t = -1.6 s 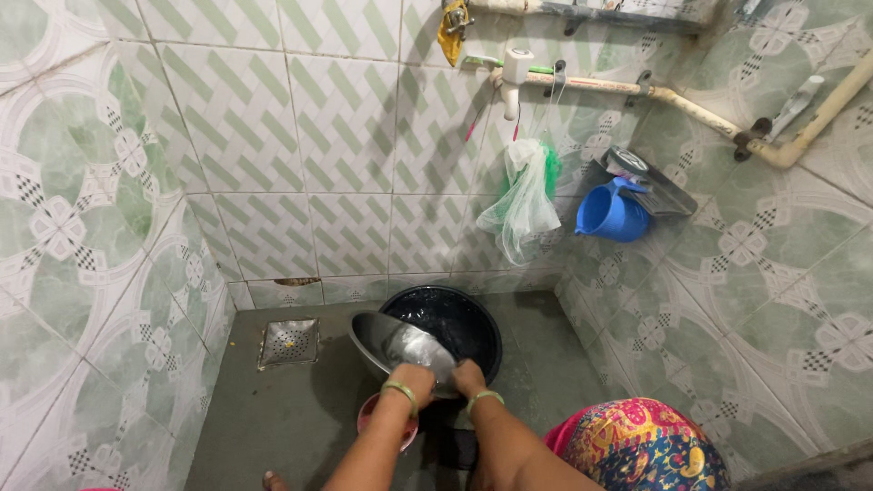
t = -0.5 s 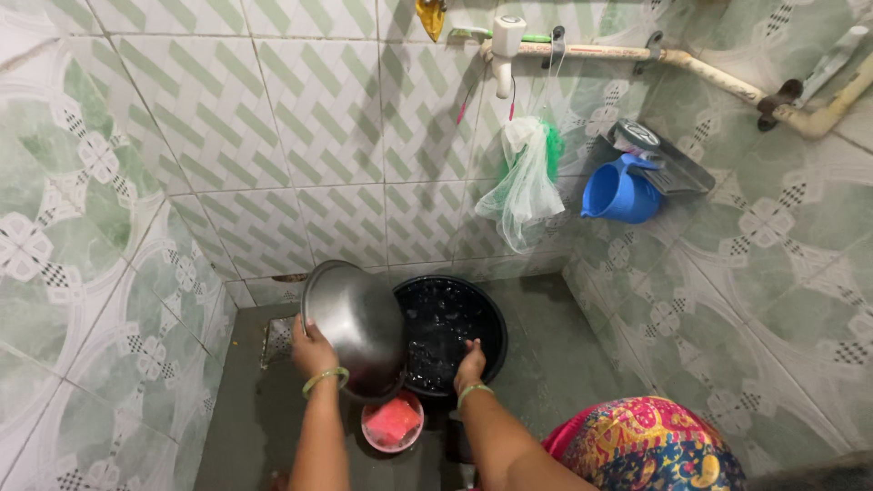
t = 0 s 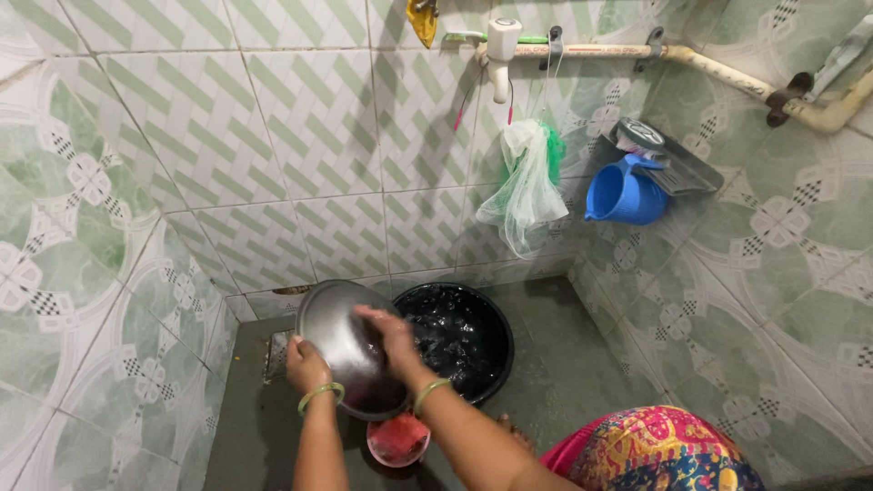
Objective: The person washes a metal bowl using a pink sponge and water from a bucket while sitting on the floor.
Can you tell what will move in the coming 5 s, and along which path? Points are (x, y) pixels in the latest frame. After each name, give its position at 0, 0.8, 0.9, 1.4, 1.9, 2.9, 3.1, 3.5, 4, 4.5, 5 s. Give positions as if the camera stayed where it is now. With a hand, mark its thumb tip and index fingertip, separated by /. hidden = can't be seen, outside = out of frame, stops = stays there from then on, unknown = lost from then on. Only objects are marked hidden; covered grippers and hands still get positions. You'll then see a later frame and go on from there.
stainless steel bowl: (353, 348) (394, 339) (392, 339) (375, 339) (379, 341) (405, 356) (391, 362) (396, 344) (403, 334) (409, 342) (419, 353)
left hand: (299, 336)/(300, 335) (346, 328)/(345, 323) (344, 330)/(344, 325) (321, 331)/(324, 327) (328, 330)/(325, 325) (354, 352)/(349, 355) (355, 349)/(357, 356) (378, 347)/(348, 341) (379, 362)/(370, 374) (379, 364)/(369, 375) (381, 370)/(372, 382)
right hand: (376, 314)/(358, 310) (400, 283)/(411, 268) (405, 285)/(414, 270) (451, 336)/(441, 344) (419, 294)/(399, 298) (461, 305)/(446, 316) (449, 347)/(436, 339) (439, 359)/(447, 351) (393, 381)/(405, 371) (396, 401)/(400, 384) (414, 418)/(410, 390)

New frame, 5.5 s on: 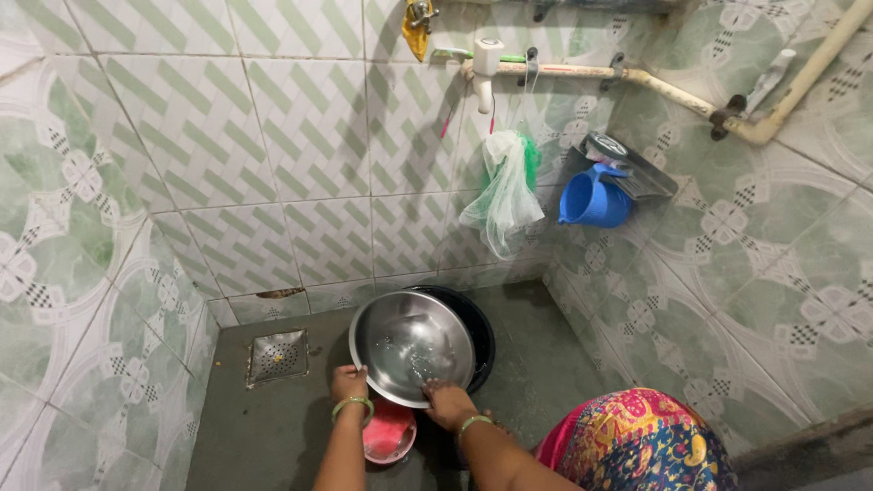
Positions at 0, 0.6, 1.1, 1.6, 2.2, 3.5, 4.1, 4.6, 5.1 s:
left hand: (369, 360)/(353, 364) (380, 363)/(365, 366) (375, 367)/(359, 364) (377, 366)/(366, 369) (372, 361)/(360, 364) (382, 364)/(372, 372) (388, 367)/(384, 373) (392, 373)/(390, 380) (398, 379)/(396, 383)
right hand: (418, 408)/(415, 378) (422, 409)/(420, 384) (411, 413)/(408, 384) (403, 409)/(406, 384) (413, 408)/(416, 385) (393, 389)/(403, 377) (392, 383)/(397, 372) (392, 381)/(398, 374) (401, 384)/(406, 380)

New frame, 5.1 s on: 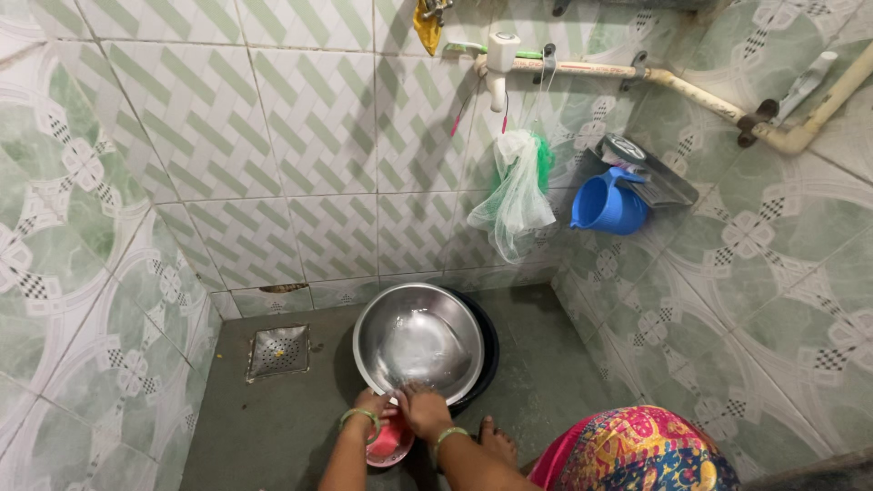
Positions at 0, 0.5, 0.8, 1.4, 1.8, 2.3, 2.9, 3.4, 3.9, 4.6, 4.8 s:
left hand: (395, 385)/(393, 389) (390, 380)/(389, 388) (367, 365)/(369, 370) (370, 363)/(368, 375) (388, 372)/(384, 384) (392, 379)/(393, 389) (397, 383)/(396, 394) (383, 378)/(388, 383) (375, 368)/(377, 371) (398, 388)/(394, 394) (387, 376)/(384, 383)
right hand: (397, 391)/(403, 387) (401, 394)/(407, 388) (404, 391)/(407, 386) (400, 391)/(403, 387) (399, 388)/(401, 387) (395, 388)/(399, 380) (392, 389)/(396, 384) (398, 390)/(404, 387) (415, 387)/(421, 387) (408, 389)/(414, 389) (404, 390)/(407, 389)

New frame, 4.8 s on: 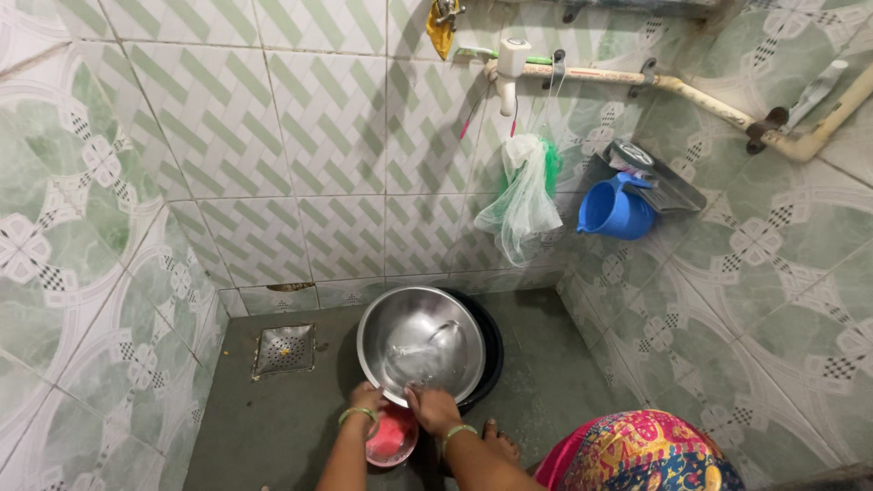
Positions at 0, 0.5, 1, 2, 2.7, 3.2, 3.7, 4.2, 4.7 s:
stainless steel bowl: (421, 348) (421, 347) (416, 346) (420, 346) (417, 343) (421, 345) (412, 346) (387, 337) (366, 341)
left hand: (389, 376)/(386, 383) (402, 381)/(401, 390) (401, 383)/(396, 390) (367, 365)/(368, 368) (380, 375)/(381, 379) (380, 374)/(381, 378) (365, 351)/(357, 355) (359, 328)/(348, 328) (334, 319)/(321, 314)
right hand: (407, 390)/(409, 389) (403, 387)/(407, 383) (399, 387)/(402, 383) (418, 384)/(424, 380) (406, 384)/(412, 379) (409, 385)/(417, 382) (423, 378)/(434, 366) (433, 357)/(448, 350) (455, 347)/(469, 350)

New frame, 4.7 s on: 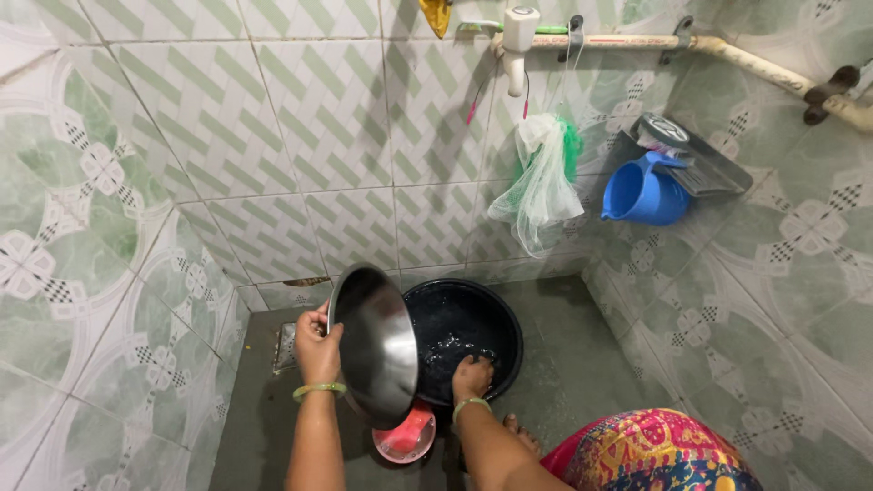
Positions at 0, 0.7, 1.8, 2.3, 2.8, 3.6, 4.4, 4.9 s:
stainless steel bowl: (372, 346) (390, 345) (392, 338) (407, 330) (407, 337) (408, 362) (409, 392) (413, 386)
left hand: (339, 325)/(325, 321) (358, 332)/(345, 325) (364, 319)/(347, 320) (378, 337)/(364, 319) (367, 349)/(349, 333) (360, 384)/(342, 366) (351, 404)/(339, 383) (361, 387)/(344, 368)
right hand: (470, 348)/(484, 350) (388, 354)/(409, 326) (354, 364)/(361, 327) (402, 363)/(420, 341) (452, 351)/(479, 341) (474, 361)/(484, 340) (471, 402)/(494, 388) (475, 399)/(493, 392)

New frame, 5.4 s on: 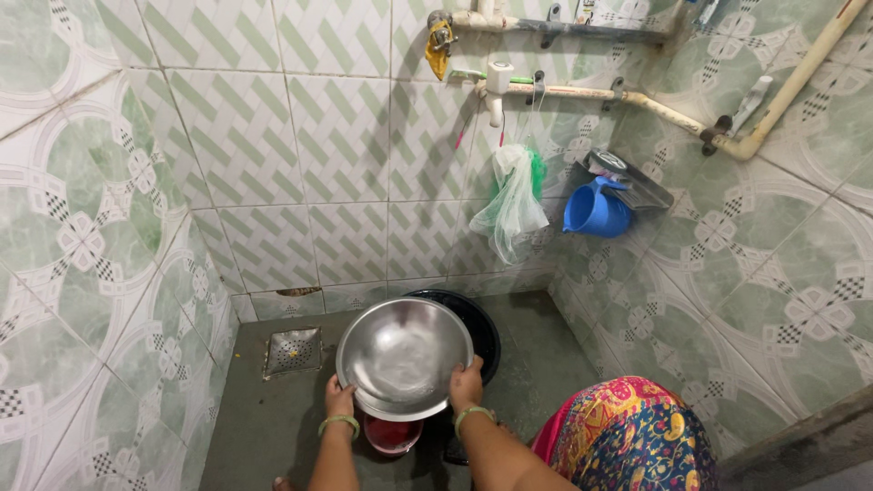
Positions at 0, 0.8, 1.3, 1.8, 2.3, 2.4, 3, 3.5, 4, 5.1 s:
stainless steel bowl: (405, 359) (402, 360) (401, 355) (393, 358) (395, 355) (394, 355) (397, 352) (390, 352) stops
left hand: (357, 374)/(343, 358) (354, 378)/(335, 361) (356, 363)/(340, 346) (349, 379)/(329, 361) (352, 368)/(330, 349) (349, 376)/(327, 359) (353, 354)/(337, 343) (339, 371)/(327, 363) (342, 362)/(330, 348) (334, 369)/(323, 361)
right hand: (461, 363)/(474, 353) (456, 366)/(470, 359) (456, 357)/(463, 356) (448, 354)/(454, 354) (448, 364)/(455, 361) (446, 362)/(453, 358) (448, 361)/(460, 364) (444, 352)/(452, 353) (444, 358)/(454, 361) (441, 352)/(449, 358)

